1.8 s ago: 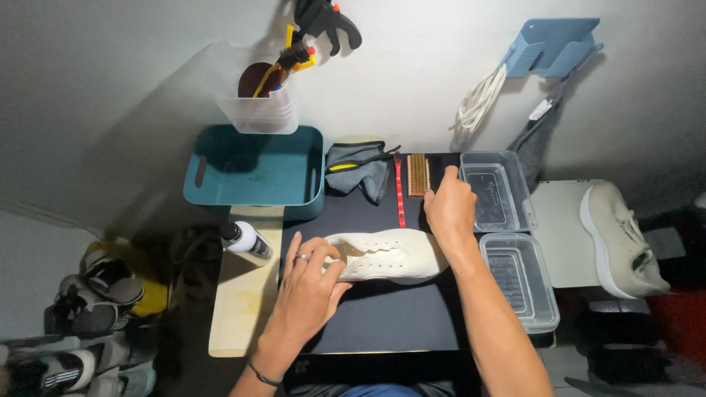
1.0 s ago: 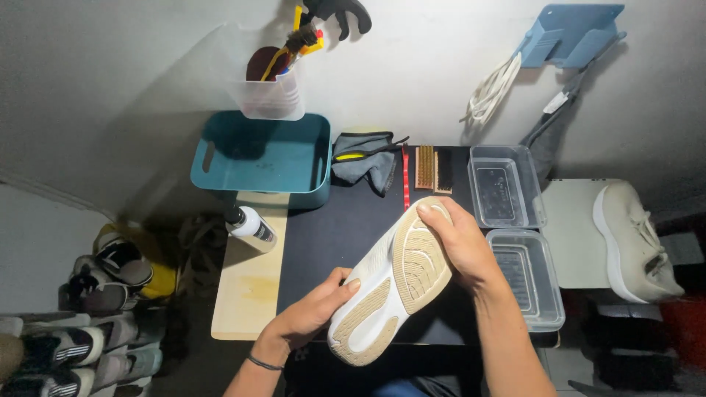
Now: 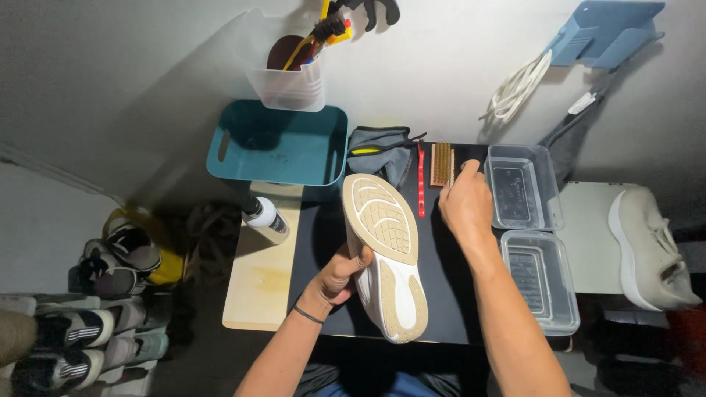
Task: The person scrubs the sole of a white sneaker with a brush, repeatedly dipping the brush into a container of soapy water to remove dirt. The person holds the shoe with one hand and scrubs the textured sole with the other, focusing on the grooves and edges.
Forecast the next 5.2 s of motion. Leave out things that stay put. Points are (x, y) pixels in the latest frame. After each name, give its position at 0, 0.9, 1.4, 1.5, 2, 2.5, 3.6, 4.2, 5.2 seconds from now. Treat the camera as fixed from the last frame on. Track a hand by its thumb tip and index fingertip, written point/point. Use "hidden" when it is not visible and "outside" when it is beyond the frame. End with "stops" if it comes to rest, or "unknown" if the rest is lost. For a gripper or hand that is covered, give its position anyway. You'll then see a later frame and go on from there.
white sneaker with tan sole: (386, 257) (385, 257) (389, 264) (389, 263) (388, 262) (387, 251) (364, 270) (362, 269) (365, 299)
wooden brush with black bristles: (460, 165) (490, 185) (550, 266) (544, 264) (535, 267) (540, 273) (545, 270) (550, 266) (419, 287)
left hand: (375, 246)/(386, 226) (349, 226)/(386, 215) (362, 236)/(389, 224) (361, 235)/(390, 223) (366, 240)/(388, 225) (373, 250)/(381, 222) (387, 295)/(373, 250) (388, 286)/(378, 257) (383, 315)/(355, 256)
right hand: (451, 189)/(467, 172) (493, 204)/(526, 178) (535, 260)/(556, 249) (528, 261)/(548, 252) (524, 271)/(538, 254) (529, 280)/(544, 264) (539, 278)/(549, 254) (543, 277)/(569, 247) (404, 312)/(407, 276)

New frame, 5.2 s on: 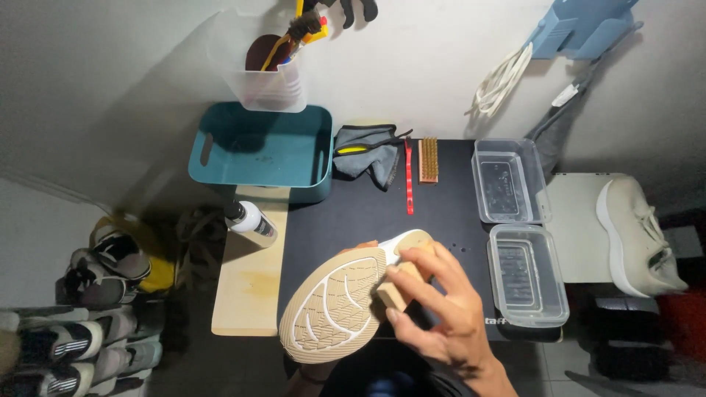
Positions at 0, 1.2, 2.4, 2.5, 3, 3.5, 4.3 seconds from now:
white sneaker with tan sole: (353, 296) (359, 290) (338, 287) (335, 288) (354, 295) (361, 289) (364, 282)
wooden brush with black bristles: (404, 283) (439, 232) (393, 248) (388, 250) (387, 263) (394, 269) (399, 254)
left hand: (372, 311)/(342, 253) (358, 325)/(319, 255) (301, 364)/(277, 283) (319, 363)/(279, 274) (361, 352)/(318, 278) (364, 338)/(325, 269) (370, 335)/(333, 257)
right hand: (391, 308)/(393, 272) (436, 238)/(433, 212) (381, 262)/(381, 236) (372, 269)/(374, 242) (373, 289)/(372, 260) (377, 295)/(378, 265) (381, 276)/(385, 250)

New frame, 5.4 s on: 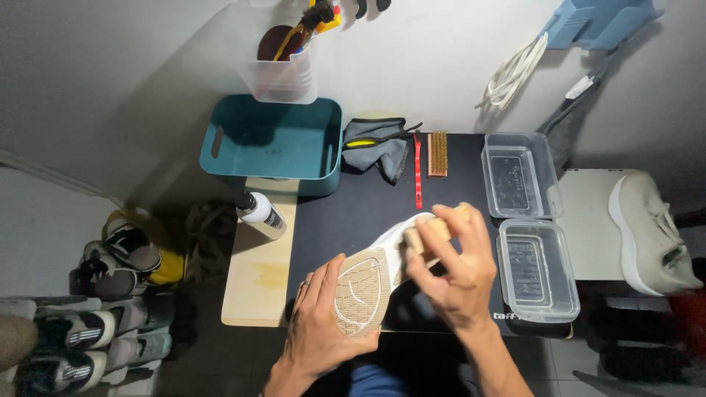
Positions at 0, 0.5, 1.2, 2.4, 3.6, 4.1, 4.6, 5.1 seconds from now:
wooden brush with black bristles: (434, 230) (452, 248) (413, 252) (450, 222) (445, 238) (419, 253) (390, 256) (407, 236)
left hand: (375, 328)/(340, 257) (374, 329)/(337, 253) (377, 329)/(340, 255) (378, 325)/(344, 259) (371, 322)/(332, 248) (370, 322)/(329, 249) (378, 325)/(328, 242) (386, 322)/(331, 247)
right hand: (414, 244)/(421, 227) (434, 257)/(442, 237) (395, 277)/(395, 250) (435, 231)/(441, 208) (427, 247)/(432, 228) (401, 268)/(406, 252) (368, 284)/(371, 256) (390, 249)/(396, 225)

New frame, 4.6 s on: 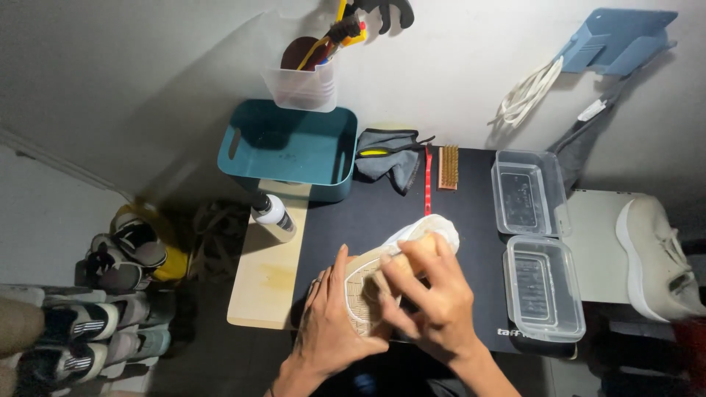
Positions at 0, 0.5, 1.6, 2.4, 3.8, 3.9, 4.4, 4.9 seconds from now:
wooden brush with black bristles: (406, 265) (424, 247) (449, 253) (390, 274) (404, 237) (355, 273) (413, 232) (363, 273)
left hand: (388, 333)/(343, 249) (396, 331)/(348, 253) (385, 328)/(328, 244) (387, 331)/(337, 253) (379, 331)/(331, 268) (370, 323)/(329, 270) (378, 331)/(332, 269) (375, 326)/(332, 266)
right hand: (383, 291)/(387, 264) (406, 258)/(414, 236) (431, 264)/(438, 246) (367, 314)/(369, 282) (387, 243)/(390, 227) (336, 297)/(336, 275) (393, 241)/(398, 221) (349, 294)/(344, 274)

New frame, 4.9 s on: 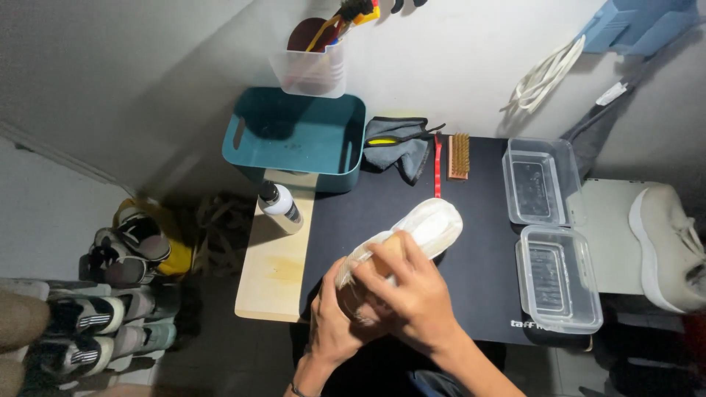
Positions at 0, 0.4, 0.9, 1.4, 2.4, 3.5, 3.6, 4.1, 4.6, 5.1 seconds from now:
wooden brush with black bristles: (377, 264) (422, 234) (438, 231) (441, 243) (408, 231) (457, 208) (411, 243) (434, 238) (455, 228) (387, 258)
right hand: (363, 286)/(357, 265) (394, 249)/(405, 231) (419, 240)/(425, 230) (411, 263)/(423, 243) (388, 250)/(388, 225) (444, 216)/(445, 196) (387, 264)/(394, 240) (404, 258)/(419, 238) (436, 237)/(442, 221) (365, 281)/(364, 267)

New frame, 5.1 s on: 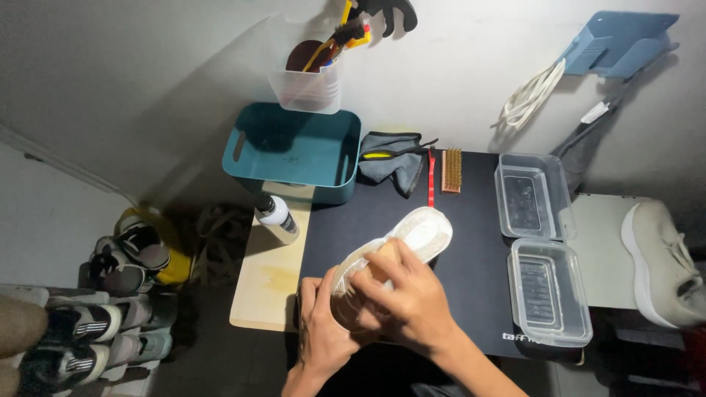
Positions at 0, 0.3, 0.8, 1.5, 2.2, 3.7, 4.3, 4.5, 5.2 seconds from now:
white sneaker with tan sole: (386, 265) (386, 265) (382, 271) (384, 270) (386, 270) (392, 260) stops
wooden brush with black bristles: (378, 268) (384, 258) (409, 243) (440, 221) (441, 225) (391, 247) (436, 206) (393, 244) (411, 235)
left hand: (383, 323)/(340, 267) (383, 318)/(344, 267) (386, 327)/(343, 271) (385, 328)/(341, 269) (386, 329)/(342, 271) (388, 309)/(346, 259) (394, 314)/(349, 257) (396, 308)/(353, 256) (392, 315)/(352, 259)
right hand: (357, 290)/(356, 276) (362, 277)/(365, 262) (382, 264)/(392, 237) (418, 234)/(421, 212) (422, 238)/(422, 216) (369, 277)/(371, 251) (417, 221)/(416, 202) (367, 277)/(369, 246) (383, 263)/(395, 232)

